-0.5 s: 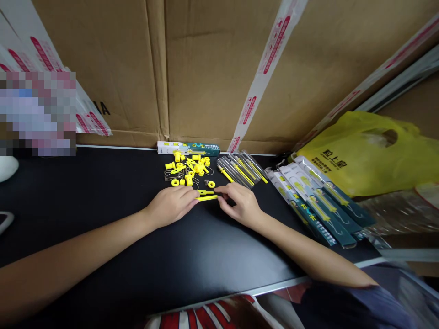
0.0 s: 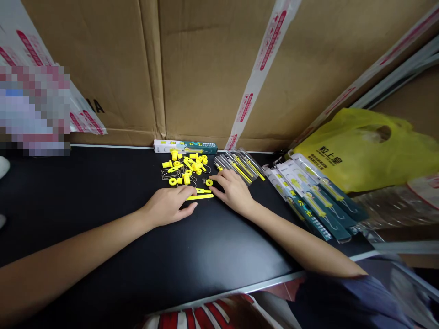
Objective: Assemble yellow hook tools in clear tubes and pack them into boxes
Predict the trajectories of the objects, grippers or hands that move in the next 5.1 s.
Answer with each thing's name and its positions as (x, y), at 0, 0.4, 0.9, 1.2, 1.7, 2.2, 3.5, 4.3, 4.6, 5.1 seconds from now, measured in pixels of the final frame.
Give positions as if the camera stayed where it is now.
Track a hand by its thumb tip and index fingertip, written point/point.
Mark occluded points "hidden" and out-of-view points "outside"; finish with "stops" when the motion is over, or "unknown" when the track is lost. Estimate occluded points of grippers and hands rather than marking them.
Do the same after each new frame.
yellow plastic rod: (198, 197) (197, 195) (198, 194) (199, 194) (202, 205) (199, 206) (189, 184) (178, 170) (177, 172) (186, 186)
yellow ring cap: (209, 182) (216, 183) (214, 190) (214, 191) (203, 205) (199, 206) hidden hidden hidden hidden
left hand: (194, 202)/(194, 195) (193, 197)/(194, 194) (193, 197)/(194, 194) (193, 197)/(194, 194) (196, 208)/(200, 200) (199, 211)/(193, 200) (188, 185)/(190, 184) (176, 174)/(179, 171) (177, 174)/(179, 171) (188, 187)/(192, 185)
right hand: (211, 187)/(210, 178) (217, 185)/(216, 183) (215, 195)/(214, 189) (215, 197)/(213, 190) (205, 213)/(205, 204) (208, 212)/(209, 212) (210, 203)/(207, 200) (195, 180)/(198, 177) (196, 176)/(196, 178) (212, 190)/(217, 192)

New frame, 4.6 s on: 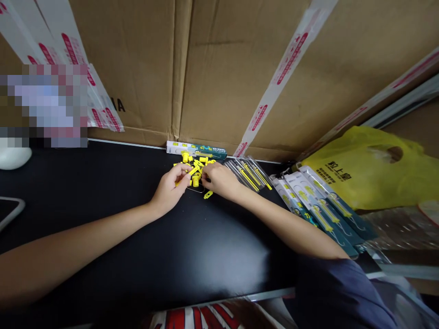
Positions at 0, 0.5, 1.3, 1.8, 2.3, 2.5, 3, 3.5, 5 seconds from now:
yellow plastic rod: (189, 174) (197, 188) (207, 206) (207, 216) (198, 203) (198, 200) (201, 219) (205, 224) (206, 213)
metal wire hook: hidden (223, 186) (216, 212) (217, 219) (217, 216) (216, 215) (215, 213) (214, 219) (215, 216)
left hand: (190, 176)/(192, 173) (199, 189)/(203, 188) (205, 208)/(208, 209) (210, 219)/(204, 220) (202, 203)/(201, 207) (202, 200)/(200, 203) (206, 219)/(204, 221) (200, 221)/(198, 223) (207, 218)/(211, 217)
right hand: (206, 180)/(205, 181) (224, 194)/(227, 196) (214, 215)/(216, 212) (217, 213)/(218, 213) (223, 206)/(217, 207) (216, 251)/(216, 270) (217, 214)/(223, 226) (213, 225)/(219, 234) (220, 202)/(219, 217)

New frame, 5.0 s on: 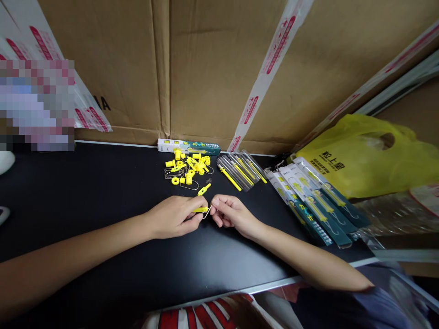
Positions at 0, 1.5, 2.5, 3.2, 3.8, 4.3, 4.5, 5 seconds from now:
yellow plastic rod: (198, 210) (204, 208) (199, 211) (206, 207) stops
metal wire hook: (207, 213) (217, 203) (210, 203) (211, 198) stops
left hand: (199, 215)/(203, 215) (202, 210)/(201, 216) (210, 213)/(201, 221) (206, 210)/(202, 219) stops
right hand: (212, 199)/(211, 213) (208, 215)/(213, 222) (207, 218)/(212, 230) (208, 213)/(210, 222) stops

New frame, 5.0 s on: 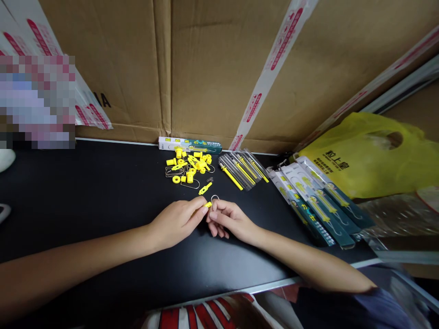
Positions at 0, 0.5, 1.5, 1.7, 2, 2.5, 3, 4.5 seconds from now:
right hand: (208, 213)/(210, 221) (210, 209)/(212, 222) (210, 209)/(213, 221) (209, 210)/(211, 223) (207, 210)/(210, 224) (214, 207)/(214, 223) (213, 209)/(218, 225) (215, 205)/(214, 214)

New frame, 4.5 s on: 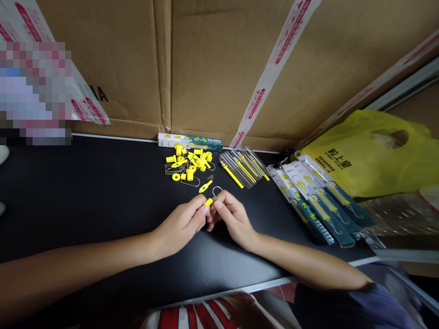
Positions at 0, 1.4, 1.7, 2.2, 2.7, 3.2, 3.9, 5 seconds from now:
right hand: (216, 203)/(215, 212) (211, 207)/(211, 220) stops

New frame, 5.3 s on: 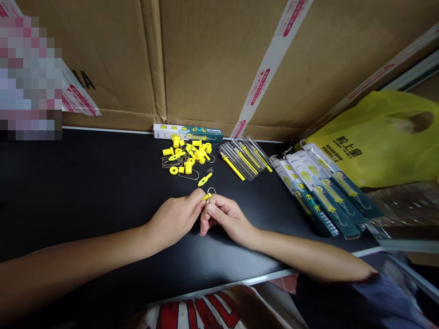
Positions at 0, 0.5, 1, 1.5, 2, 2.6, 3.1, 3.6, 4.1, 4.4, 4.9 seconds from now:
yellow plastic rod: (206, 197) (207, 197) (208, 198) (195, 193) (198, 193) (209, 196) (208, 196) stops
metal wire hook: (210, 194) (214, 190) (211, 191) (206, 203) (207, 202) (213, 189) (215, 188) (213, 189) (213, 190) stops
left hand: (202, 202)/(198, 211) (204, 202)/(199, 211) (209, 202)/(204, 216) (204, 193)/(192, 204) (207, 195)/(195, 205) (205, 200)/(201, 206) (204, 199)/(199, 206) (204, 200)/(199, 207) (203, 200)/(199, 208) (203, 203)/(198, 212) (198, 205)/(195, 212)
right hand: (208, 206)/(209, 218) (210, 204)/(211, 215) (210, 201)/(209, 216) (207, 206)/(209, 216) (208, 209)/(219, 227) (213, 201)/(217, 219) (215, 200)/(220, 218) (213, 200)/(217, 218) (215, 200)/(220, 220) (212, 202)/(217, 220) (209, 203)/(205, 226)

